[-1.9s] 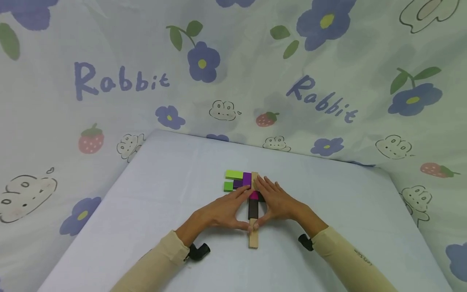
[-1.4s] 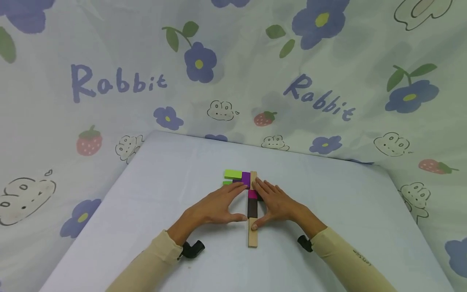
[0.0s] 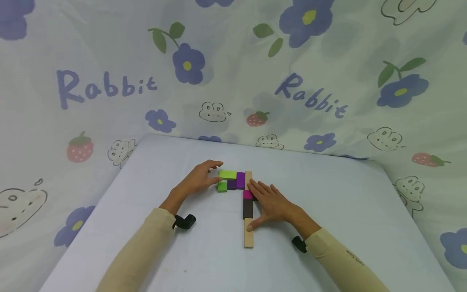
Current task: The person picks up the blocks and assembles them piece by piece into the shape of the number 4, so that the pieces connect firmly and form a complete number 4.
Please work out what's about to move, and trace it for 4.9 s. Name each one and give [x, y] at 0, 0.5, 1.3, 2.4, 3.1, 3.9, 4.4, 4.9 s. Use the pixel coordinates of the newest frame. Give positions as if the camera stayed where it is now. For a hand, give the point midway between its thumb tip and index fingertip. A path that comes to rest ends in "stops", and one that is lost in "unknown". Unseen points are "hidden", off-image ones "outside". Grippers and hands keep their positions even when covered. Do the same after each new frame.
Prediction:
long lime-green block: [228, 174] [228, 174] [228, 176] [227, 176] [227, 174] [235, 187] [235, 192] [235, 194]
left hand: [214, 172] [217, 173] [219, 176] [218, 175] [219, 175] [226, 189] [226, 194] [226, 195]

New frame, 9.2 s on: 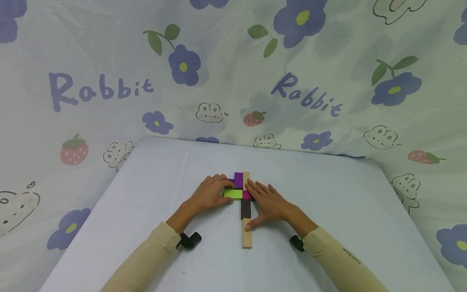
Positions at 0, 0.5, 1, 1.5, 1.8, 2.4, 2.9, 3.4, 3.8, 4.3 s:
left hand: [226, 196] [225, 196] [222, 196] [221, 194] [218, 191] [212, 184] [209, 180] stops

